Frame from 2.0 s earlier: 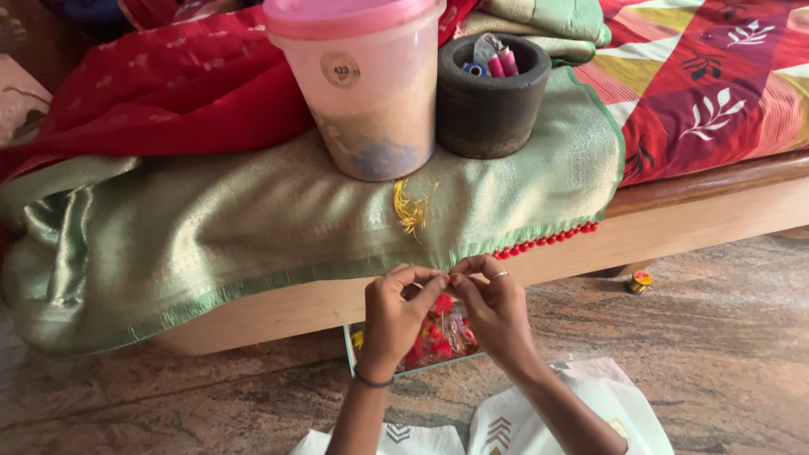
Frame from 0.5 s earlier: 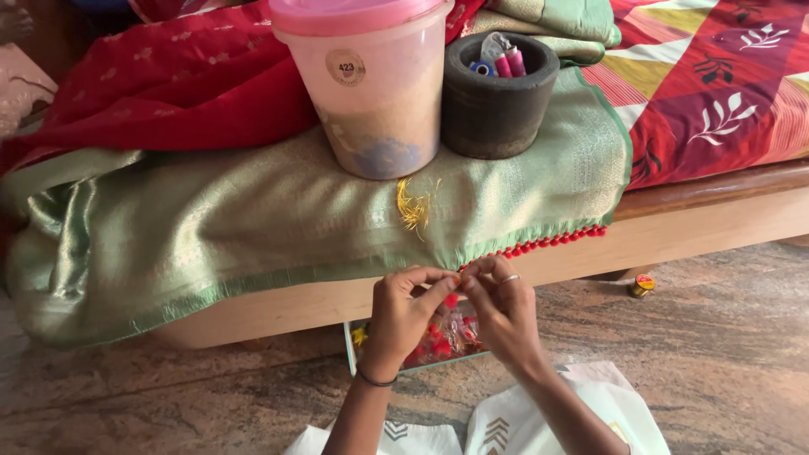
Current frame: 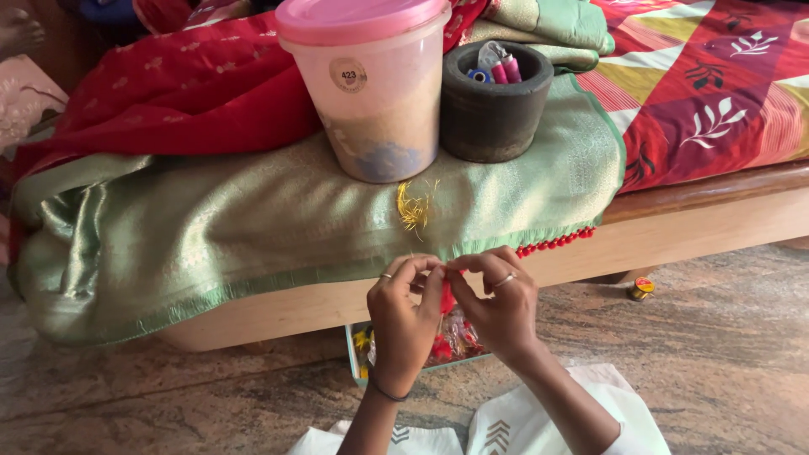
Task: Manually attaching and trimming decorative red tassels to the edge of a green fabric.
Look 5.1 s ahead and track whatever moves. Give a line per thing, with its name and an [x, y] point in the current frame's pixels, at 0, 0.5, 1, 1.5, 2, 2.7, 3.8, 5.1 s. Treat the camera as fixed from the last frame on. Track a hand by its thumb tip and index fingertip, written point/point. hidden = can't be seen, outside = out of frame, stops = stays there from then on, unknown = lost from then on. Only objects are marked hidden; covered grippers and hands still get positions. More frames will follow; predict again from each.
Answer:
red thread tassel bundle: [446, 294] [453, 282] [450, 284] [459, 294] [451, 288] [463, 284] [447, 281] [438, 280]
black-handled scissors: hidden hidden hidden hidden hidden outside [551, 386] [548, 357]
left hand: [441, 269]/[439, 266] [442, 271]/[437, 269] [433, 266]/[431, 269] [441, 251]/[456, 274] [421, 251]/[432, 274] [465, 276]/[447, 271] [424, 281]/[430, 286] [429, 272]/[429, 261]
right hand: [452, 269]/[459, 263] [465, 267]/[462, 258] [463, 273]/[464, 271] [472, 250]/[469, 250] [462, 257]/[463, 256] outside [586, 426]/[586, 436] [573, 399]/[596, 415]

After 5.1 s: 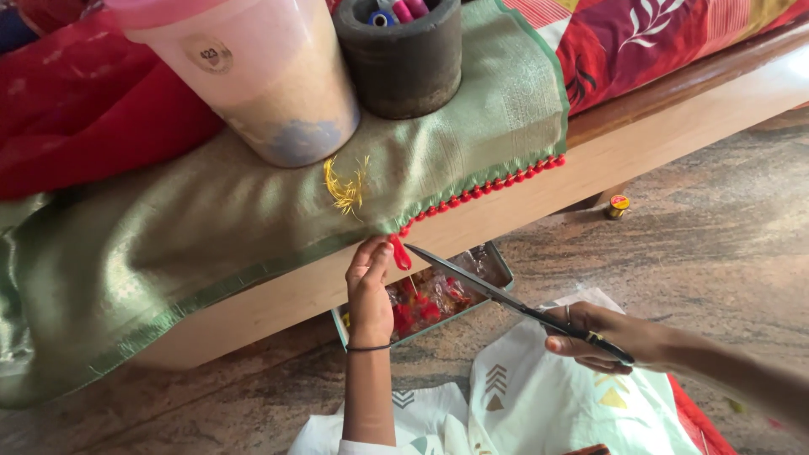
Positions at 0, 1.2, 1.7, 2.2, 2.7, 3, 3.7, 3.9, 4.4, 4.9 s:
red thread tassel bundle: [401, 254] [401, 286] [400, 292] [402, 288] [404, 287] [407, 284] [410, 298] [426, 297] [431, 306] [547, 334]
black-handled scissors: [521, 307] [504, 240] [489, 236] [489, 235] [491, 237] [493, 239] [580, 445] [578, 450] outside outside
left hand: [389, 248]/[388, 237] [389, 254]/[403, 248] [390, 258]/[405, 252] [392, 257]/[407, 255] [396, 254]/[409, 254] [398, 250]/[408, 252] [398, 280]/[408, 276] [412, 282]/[424, 278] [412, 288]/[418, 286] [380, 278]/[371, 292]
right hand: [550, 343]/[578, 353] [549, 286]/[562, 252] [534, 279]/[536, 236] [532, 279]/[547, 241] [538, 277]/[555, 242] [541, 278]/[558, 247] outside/[604, 444] outside [463, 331]/[465, 332] [588, 354]/[594, 348]

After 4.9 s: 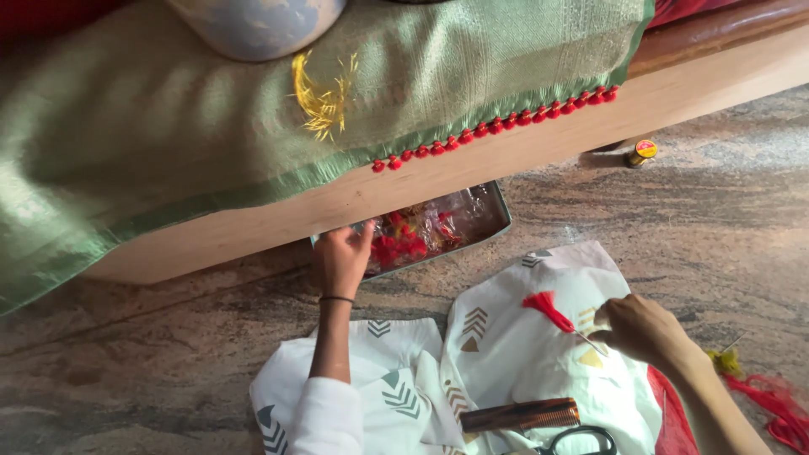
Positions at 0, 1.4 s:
red thread tassel bundle: [549, 310] [530, 350]
left hand: [372, 226]/[359, 240] [383, 200]/[390, 195]
right hand: [591, 338]/[597, 331] [448, 177]/[440, 176]

